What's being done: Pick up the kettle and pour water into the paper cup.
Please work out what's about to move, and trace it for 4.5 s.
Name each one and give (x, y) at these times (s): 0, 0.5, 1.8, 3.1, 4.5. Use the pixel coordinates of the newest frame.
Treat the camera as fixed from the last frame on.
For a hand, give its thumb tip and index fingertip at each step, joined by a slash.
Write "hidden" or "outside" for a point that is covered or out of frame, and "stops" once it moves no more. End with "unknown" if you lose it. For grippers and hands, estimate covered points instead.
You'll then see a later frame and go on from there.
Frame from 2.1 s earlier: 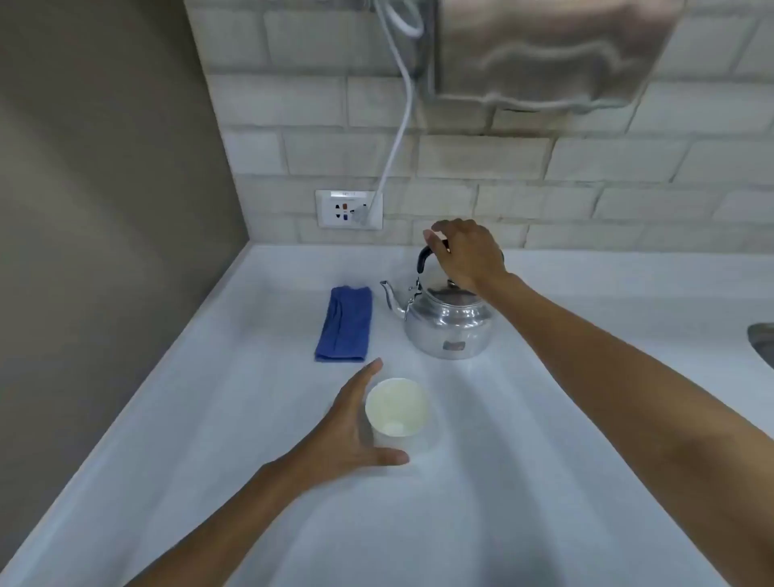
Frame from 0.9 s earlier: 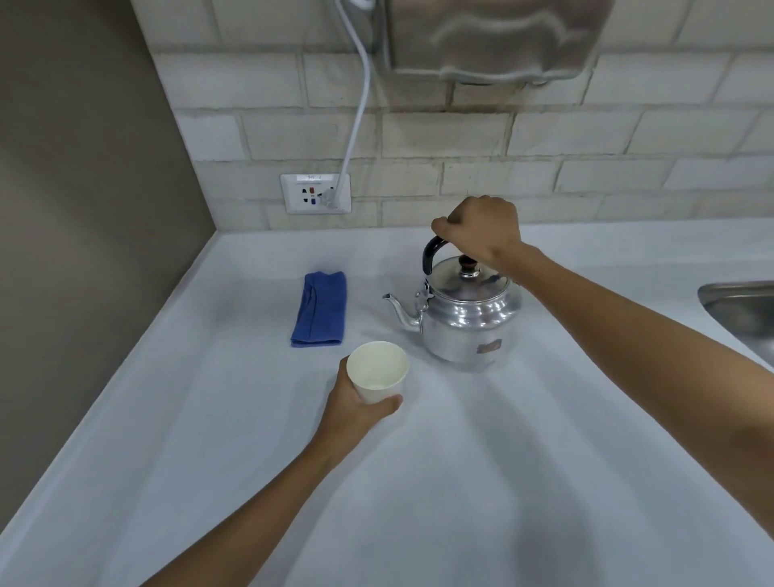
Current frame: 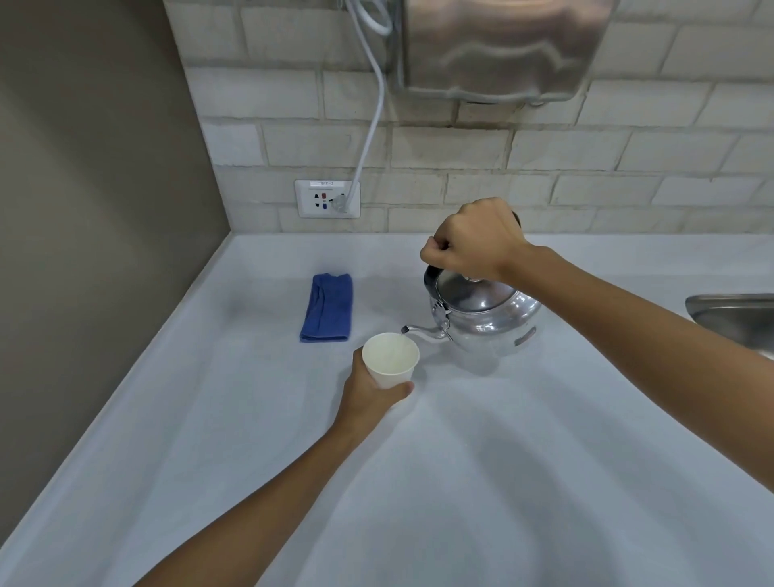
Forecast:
silver kettle with black handle: (486, 315) (478, 305) (496, 291) (497, 286) (485, 308)
right hand: (440, 238)/(468, 245) (430, 238)/(456, 243) (439, 227)/(469, 230) (442, 222)/(471, 226) (448, 223)/(478, 232)

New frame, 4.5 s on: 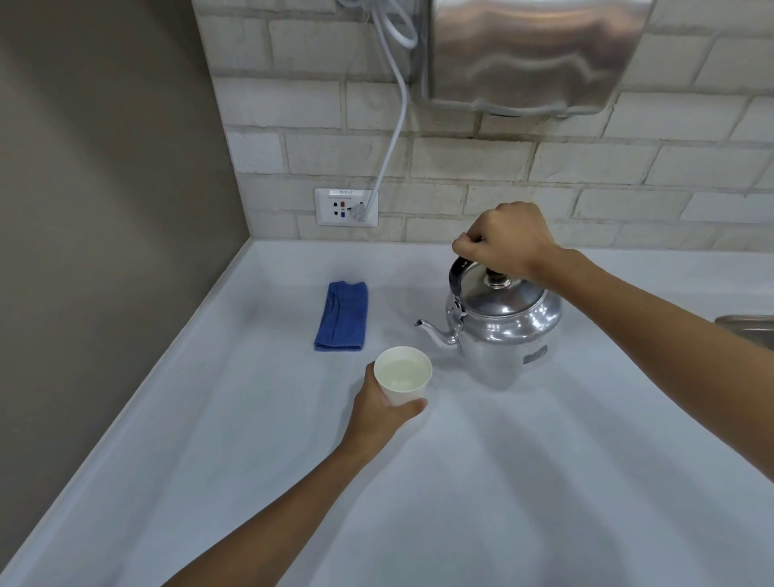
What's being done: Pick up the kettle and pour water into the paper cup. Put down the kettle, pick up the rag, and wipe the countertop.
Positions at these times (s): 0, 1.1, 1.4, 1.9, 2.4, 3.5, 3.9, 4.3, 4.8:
silver kettle with black handle: (504, 324) (451, 310) stops
blue rag: (343, 316) (343, 316) (343, 316) (343, 316) (345, 313) (331, 379) (327, 431) (357, 496) (382, 510)
left hand: (428, 401)/(395, 362) (426, 402)/(394, 364) (405, 422)/(376, 361) (340, 344)/(341, 319) (359, 315)/(344, 294) (344, 366)/(348, 340) (338, 409)/(339, 378) (380, 469)/(377, 435) (412, 485)/(404, 436)
right hand: (469, 237)/(499, 248) (445, 234)/(462, 245) (444, 231)/(453, 235) (441, 384)/(458, 357) (440, 390)/(457, 362) stops

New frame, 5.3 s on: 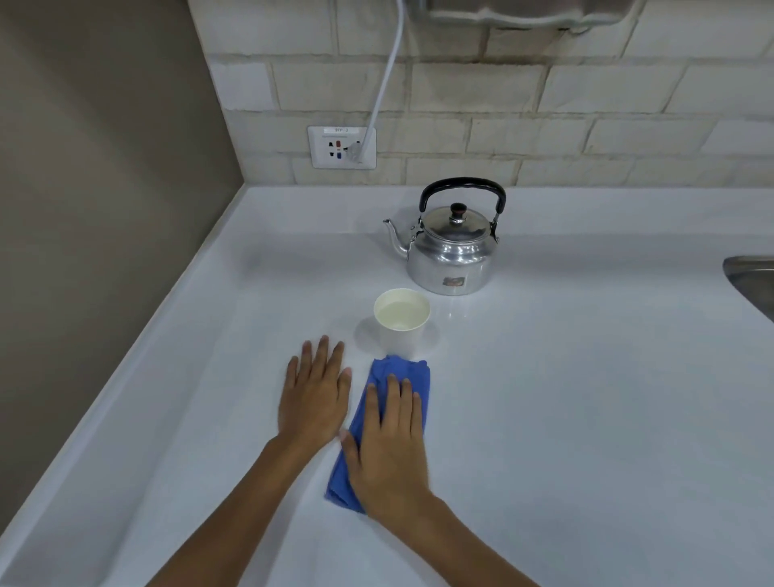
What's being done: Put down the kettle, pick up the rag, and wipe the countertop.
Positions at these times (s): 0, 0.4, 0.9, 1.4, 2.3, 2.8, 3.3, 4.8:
blue rag: (382, 431) (465, 416) (448, 348) (464, 370) (437, 430) (383, 440) (381, 439) (345, 269)
left hand: (343, 367)/(334, 335) (344, 370)/(335, 335) (345, 370)/(334, 336) (345, 368)/(335, 335) (344, 370)/(333, 335) (340, 364)/(329, 333) (386, 407)/(367, 363) (350, 258)/(348, 240)
right hand: (344, 437)/(371, 399) (482, 431)/(483, 395) (440, 343)/(432, 312) (454, 370)/(455, 346) (443, 428)/(442, 395) (383, 410)/(389, 371) (452, 330)/(460, 306) (446, 332)/(458, 304)

